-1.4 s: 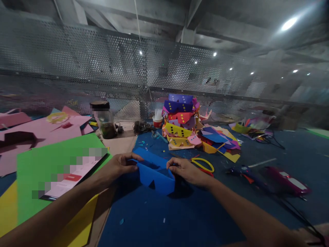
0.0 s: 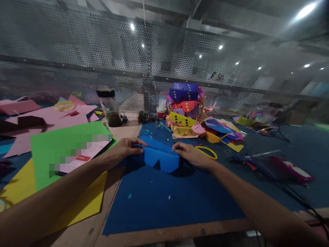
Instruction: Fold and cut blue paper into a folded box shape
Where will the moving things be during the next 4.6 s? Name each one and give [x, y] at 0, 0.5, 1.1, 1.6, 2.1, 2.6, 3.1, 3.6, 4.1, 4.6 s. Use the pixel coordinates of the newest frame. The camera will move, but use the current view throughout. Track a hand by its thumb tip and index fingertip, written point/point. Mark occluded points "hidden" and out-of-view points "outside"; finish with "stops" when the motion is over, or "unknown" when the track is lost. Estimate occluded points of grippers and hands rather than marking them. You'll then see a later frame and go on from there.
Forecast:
blue glasses-shaped paper cutout: [160, 158] [163, 158] [162, 158] [161, 163] [161, 165] [162, 165] [163, 165] [165, 171] stops
left hand: [145, 151]/[147, 146] [147, 152]/[147, 147] [145, 151]/[146, 145] [146, 151]/[146, 147] [147, 152]/[147, 148] [147, 152]/[147, 149] [148, 153]/[148, 149] [150, 157]/[149, 155] [143, 154]/[149, 150] [143, 155]/[149, 151]
right hand: [173, 150]/[173, 152] [172, 150]/[173, 153] [173, 151]/[173, 153] [173, 148]/[172, 152] [171, 155]/[170, 153] [176, 158]/[166, 152] [175, 158]/[166, 154] [175, 148]/[172, 147] [170, 154]/[172, 149] [169, 155]/[170, 150]

